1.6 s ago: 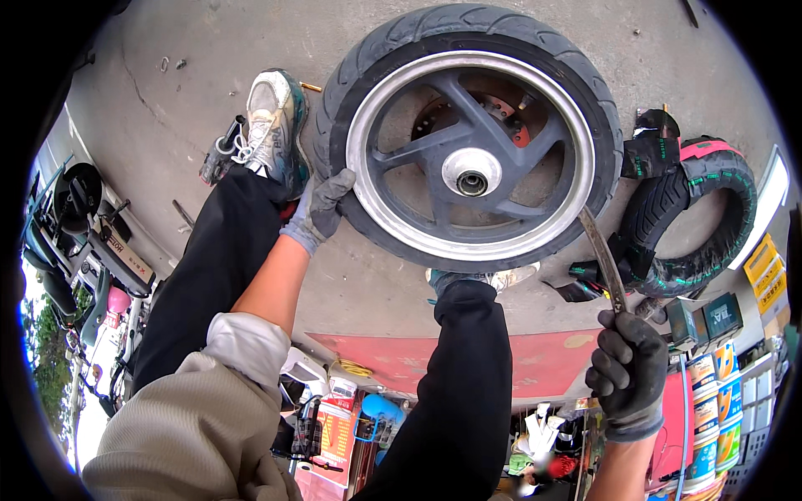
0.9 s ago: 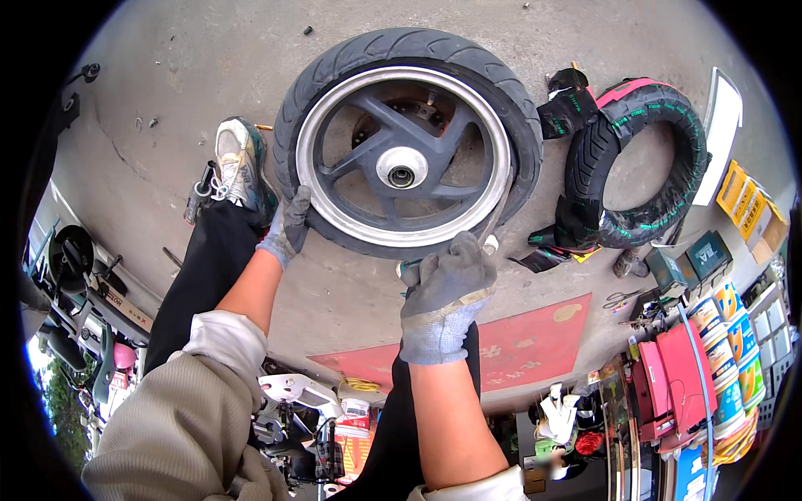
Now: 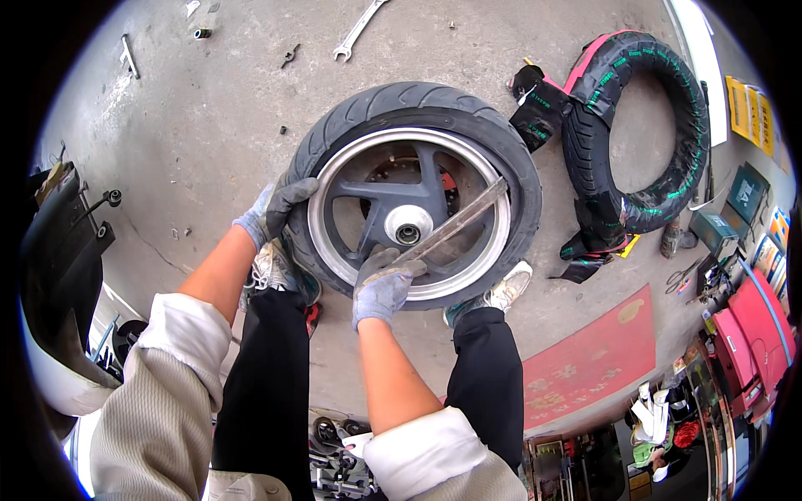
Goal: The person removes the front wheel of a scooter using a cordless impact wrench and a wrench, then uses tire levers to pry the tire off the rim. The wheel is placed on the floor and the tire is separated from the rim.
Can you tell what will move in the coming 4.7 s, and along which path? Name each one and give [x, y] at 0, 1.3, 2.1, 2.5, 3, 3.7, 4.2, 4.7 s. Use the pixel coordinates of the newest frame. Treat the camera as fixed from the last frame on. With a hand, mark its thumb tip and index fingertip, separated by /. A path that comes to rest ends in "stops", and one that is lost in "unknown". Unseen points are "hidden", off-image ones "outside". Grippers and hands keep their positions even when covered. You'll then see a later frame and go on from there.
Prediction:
flat steel tire lever: [446, 228] [431, 189] [419, 176] [424, 178] [401, 160] [417, 174] [374, 139] [466, 185]
curved-tip steel tire lever: hidden [580, 194] [550, 248] [511, 248] [461, 219] [447, 213] [444, 210] hidden
left hand: [322, 175]/[329, 153] [431, 208]/[399, 183] [432, 203]/[396, 188] [436, 205]/[403, 191] [409, 190]/[390, 178] [413, 201]/[393, 186] [344, 157]/[346, 155] [461, 217]/[443, 202]
right hand: [395, 253]/[396, 250] [580, 267]/[561, 263] [557, 280]/[544, 291] [497, 278]/[499, 262] [426, 242]/[433, 239] [405, 234]/[415, 237] [412, 237]/[418, 237] [411, 237]/[410, 230]

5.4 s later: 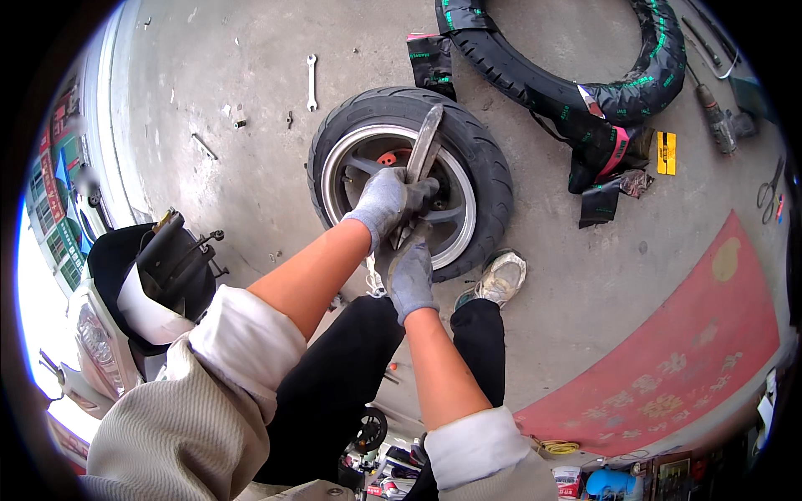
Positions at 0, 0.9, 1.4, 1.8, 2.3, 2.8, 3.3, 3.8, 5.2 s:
scooter wheel with worn tire: [410, 185] [403, 190] [407, 185] [403, 184] [404, 184] [378, 185] stops
flat steel tire lever: [419, 160] [510, 211] [450, 225] [431, 228] [428, 209] [454, 213] [449, 194] [438, 195] [410, 194]
curved-tip steel tire lever: hidden [410, 185] [410, 185] [410, 185] [410, 185] [406, 192] [359, 181] [352, 168] [490, 209]
left hand: [432, 184]/[425, 192] [391, 125]/[423, 85] [398, 126]/[421, 87] [396, 127]/[419, 83] [389, 120]/[411, 79] [424, 187]/[415, 179] [383, 177]/[378, 172] [356, 179]/[359, 166] [423, 188]/[404, 164]
right hand: [389, 239]/[406, 223] [544, 248]/[539, 247] [426, 252]/[425, 259] [397, 254]/[398, 257] [405, 242]/[406, 245] [412, 235]/[421, 240] [421, 236]/[438, 233] [416, 237]/[439, 231] [522, 266]/[522, 255]

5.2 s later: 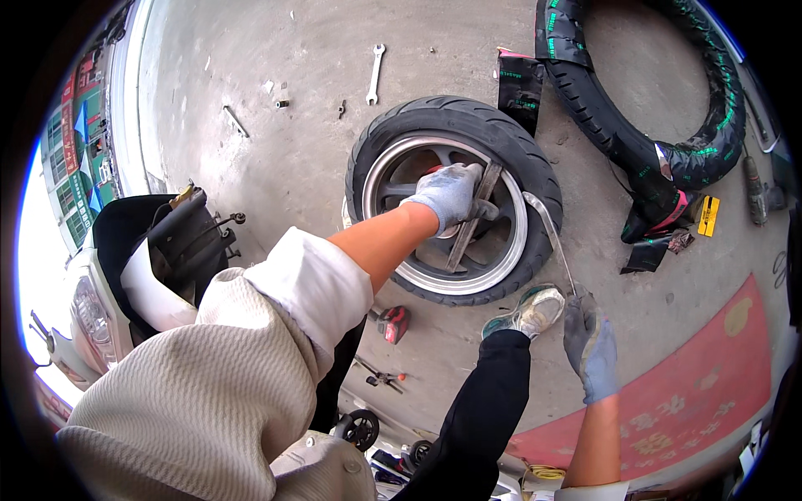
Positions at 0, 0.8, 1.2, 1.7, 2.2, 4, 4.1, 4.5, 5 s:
scooter wheel with worn tire: [452, 202] [452, 202] [452, 202] [452, 202] [452, 202] [452, 202] [452, 202] [474, 225] [467, 219]
flat steel tire lever: [474, 217] [481, 216] [494, 219] [485, 222] [477, 217] [486, 230] [482, 226] stops
curved-tip steel tire lever: [558, 250] [526, 189] [528, 174] [482, 223] [508, 237] [494, 231] [494, 232] [549, 282] [588, 261]
left hand: [490, 215]/[471, 184] [501, 210]/[488, 211] [501, 205]/[494, 202] [473, 212]/[480, 198] [486, 201]/[487, 196] [495, 209]/[494, 195] [494, 207]/[493, 194] [446, 167]/[445, 105] [456, 178]/[457, 115]
right hand: [576, 311]/[576, 299] [562, 226]/[556, 229] [536, 206]/[540, 209] [452, 268]/[450, 263] [500, 286]/[510, 272] [455, 259]/[478, 249] [464, 263]/[488, 252] [537, 330]/[548, 299] [614, 290]/[604, 290]

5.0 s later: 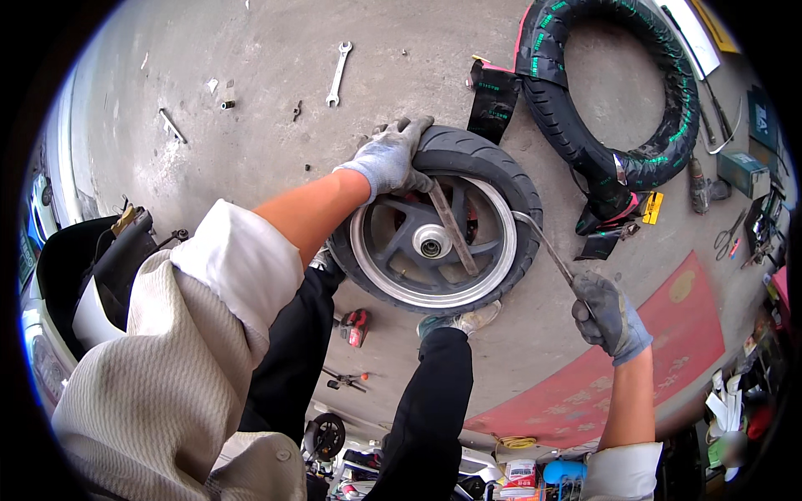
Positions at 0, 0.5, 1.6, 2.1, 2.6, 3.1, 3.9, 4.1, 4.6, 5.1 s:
scooter wheel with worn tire: [434, 222] [437, 223] [441, 221] [439, 220] [442, 217] [442, 217] [459, 227] [451, 226] [463, 231] [487, 252]
flat steel tire lever: [451, 227] [451, 227] [451, 227] [451, 227] [451, 219] [459, 304] [375, 165] [353, 166] [367, 173] [538, 300]
curved-tip steel tire lever: [555, 257] [495, 258] [582, 250] [524, 253] [492, 253] [546, 263] [486, 241] [481, 248] [576, 275] [561, 268]
left hand: [421, 183]/[422, 118] [419, 189]/[419, 124] [436, 169]/[412, 123] [431, 175]/[406, 124] [440, 226]/[451, 199] [461, 346]/[466, 345] [406, 189]/[388, 148] [395, 189]/[387, 148] [385, 191]/[373, 166] [555, 297]/[543, 296]
right hand: [579, 279]/[567, 278] [472, 280]/[486, 262] [604, 292]/[602, 279] [499, 281]/[505, 270] [488, 303]/[489, 285] [572, 307]/[562, 304] [441, 256]/[443, 252] [440, 268]/[447, 278] [573, 311]/[564, 311] [496, 356]/[496, 337]

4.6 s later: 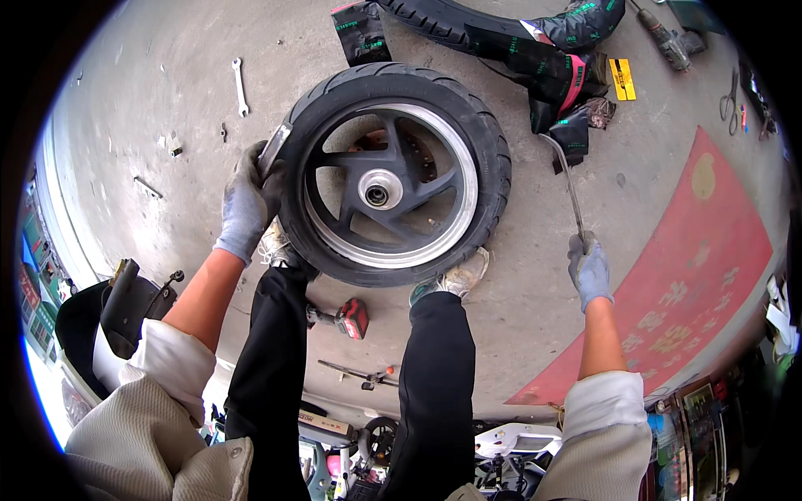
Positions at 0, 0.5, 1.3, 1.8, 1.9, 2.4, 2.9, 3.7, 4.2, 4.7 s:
scooter wheel with worn tire: [392, 178] [398, 183] [384, 180] [386, 177] [381, 178] [383, 174] [389, 173] [381, 175] [376, 192] [262, 271]
flat steel tire lever: [267, 158] [500, 223] [524, 234] [521, 181] [491, 189] [476, 221] [505, 267] [361, 250] [520, 361] [468, 409]
curved-tip steel tire lever: [573, 195] [538, 188] stops
left hand: [293, 167]/[280, 151] [520, 213]/[509, 218] [325, 162]/[298, 114] [319, 171]/[304, 144] [311, 173]/[295, 144] [302, 186]/[292, 160] [443, 250]/[431, 206] [363, 285]/[369, 256] [390, 315]/[384, 277] [197, 320]/[250, 250]
right hand: [581, 236]/[573, 241] [474, 309]/[474, 287] [553, 278]/[546, 268] [551, 217]/[560, 223] [502, 222]/[506, 234] [479, 267]/[474, 274] [527, 295]/[526, 308] [360, 258]/[351, 245] [514, 362]/[508, 350] [451, 431]/[465, 397]

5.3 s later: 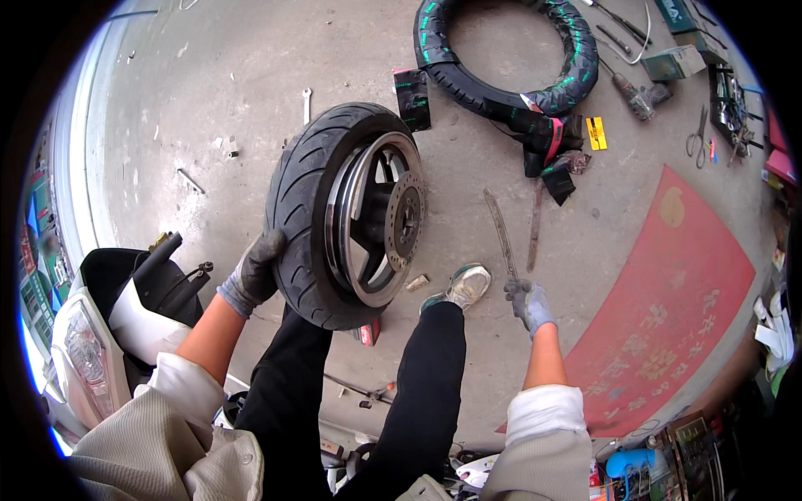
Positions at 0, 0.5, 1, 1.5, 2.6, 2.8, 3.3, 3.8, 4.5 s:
scooter wheel with worn tire: [346, 215] [360, 214] [358, 210] [382, 218] [459, 234] [484, 220] [506, 207] [502, 254] [414, 266]
flat steel tire lever: [504, 245] [515, 232] stops
curved-tip steel tire lever: [535, 225] [546, 230] [556, 234] [434, 335] [516, 367] [531, 326] [504, 253] [474, 259] [475, 320]
left hand: [283, 238]/[311, 217] [280, 243]/[308, 222] [307, 233]/[333, 209] [383, 280]/[385, 229] [478, 312]/[467, 257] [530, 302]/[508, 273] [514, 247]/[500, 249] [576, 220]/[563, 198] [466, 263]/[467, 246]
right hand: [516, 284]/[514, 289] [547, 255]/[548, 258] [553, 271]/[550, 268] [498, 391]/[504, 373] [517, 394]/[509, 367] [512, 336]/[502, 322] [449, 254]/[455, 252] [387, 287]/[437, 278] [440, 358]/[456, 323]

